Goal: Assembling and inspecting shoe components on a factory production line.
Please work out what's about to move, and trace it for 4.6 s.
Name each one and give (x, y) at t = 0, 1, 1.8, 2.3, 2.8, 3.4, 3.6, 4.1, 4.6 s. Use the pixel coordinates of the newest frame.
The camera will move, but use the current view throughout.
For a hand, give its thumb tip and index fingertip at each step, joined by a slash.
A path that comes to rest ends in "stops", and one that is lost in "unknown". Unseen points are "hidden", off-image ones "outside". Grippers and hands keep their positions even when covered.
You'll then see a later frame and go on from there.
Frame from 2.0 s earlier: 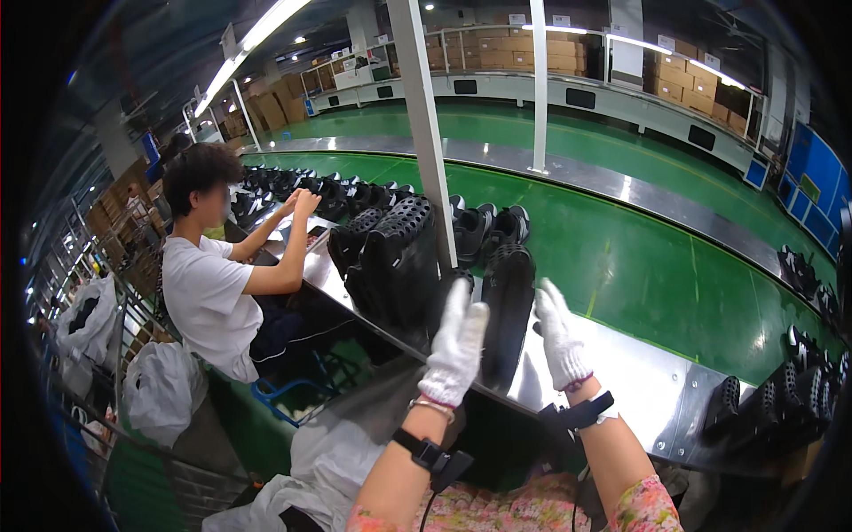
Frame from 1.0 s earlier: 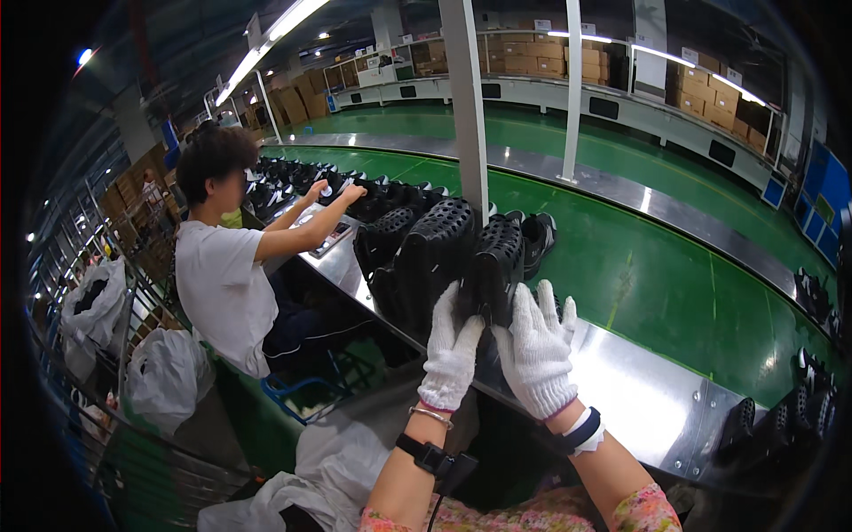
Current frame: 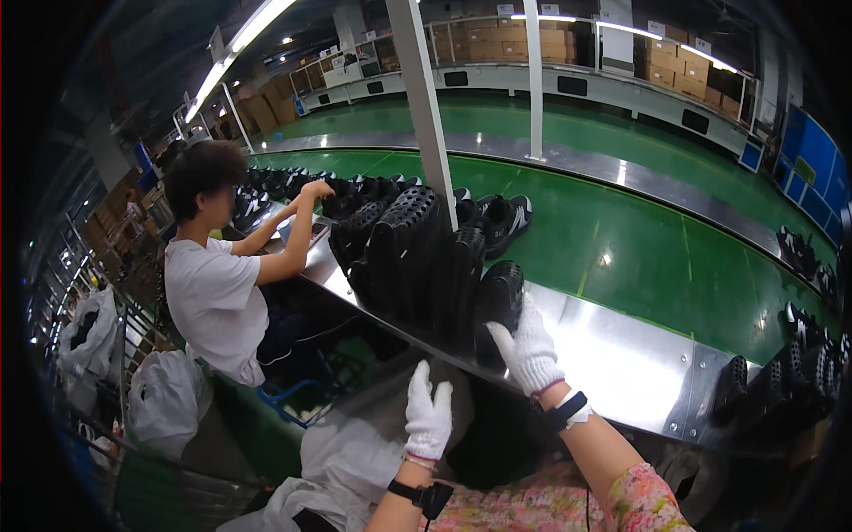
white woven sack: (293, 512) (293, 512) (293, 512) (293, 512) (293, 512) outside outside outside (291, 531)
left hand: (447, 384)/(425, 362) (403, 475)/(401, 470) outside outside outside (352, 527)/(350, 527) outside outside outside
right hand: (494, 327)/(531, 293) (631, 404)/(648, 383) (663, 387)/(669, 371) (671, 370)/(677, 352) (682, 365)/(686, 346) unknown

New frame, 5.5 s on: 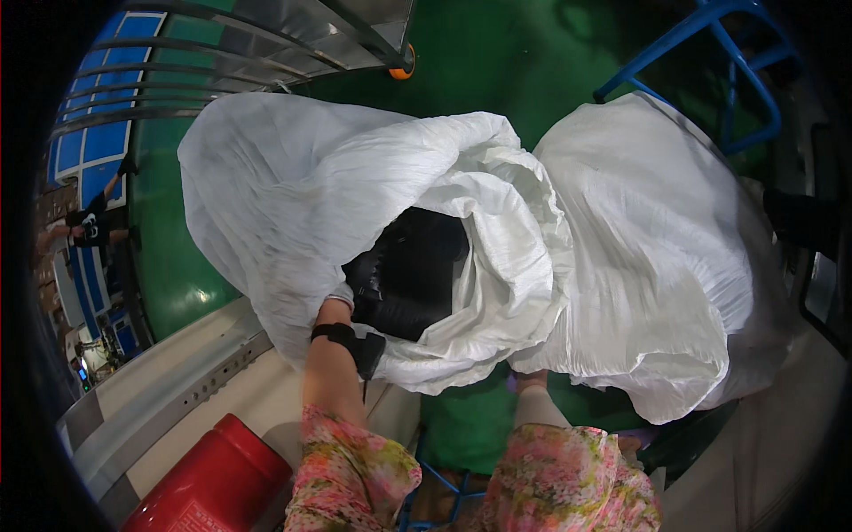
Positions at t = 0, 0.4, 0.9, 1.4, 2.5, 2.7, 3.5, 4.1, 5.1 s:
stack of black perforated shoe inserts: (373, 282) (395, 280) (403, 273) (415, 272) (647, 499) (670, 496) (690, 526) hidden hidden
black perforated shoe insert: hidden hidden hidden hidden hidden hidden (441, 309) outside hidden
left hand: (372, 268)/(362, 252) (356, 278)/(342, 257) (370, 279)/(353, 259) (367, 265)/(372, 268) (604, 448)/(603, 446) (559, 405)/(564, 389) (419, 337)/(427, 325) outside unknown
right hand: outside outside outside outside outside/(722, 440) (723, 477)/(727, 433) (710, 515)/(733, 480) unknown

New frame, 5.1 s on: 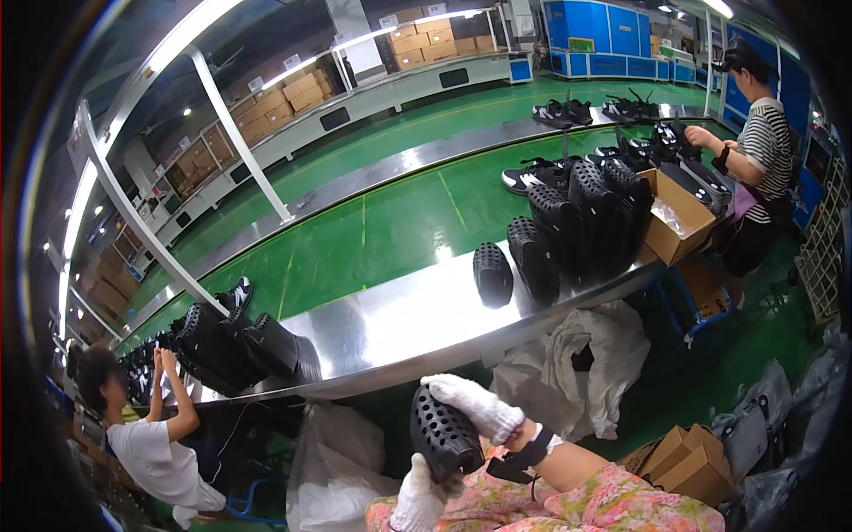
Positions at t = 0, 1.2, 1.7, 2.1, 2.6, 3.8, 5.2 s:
stack of black perforated shoe inserts: (445, 430) (455, 364) (465, 248) (485, 256) stops
left hand: (407, 454)/(441, 450) (411, 398)/(427, 383) (365, 478)/(375, 464) (365, 495)/(371, 484) (396, 531)/(396, 525) (372, 461)/(379, 461) (364, 374)/(368, 381)
right hand: (432, 389)/(420, 383) (474, 385)/(485, 356) (457, 273)/(498, 247) (476, 283)/(522, 262) (440, 357)/(434, 342) (415, 345)/(407, 326) (384, 253)/(394, 249)

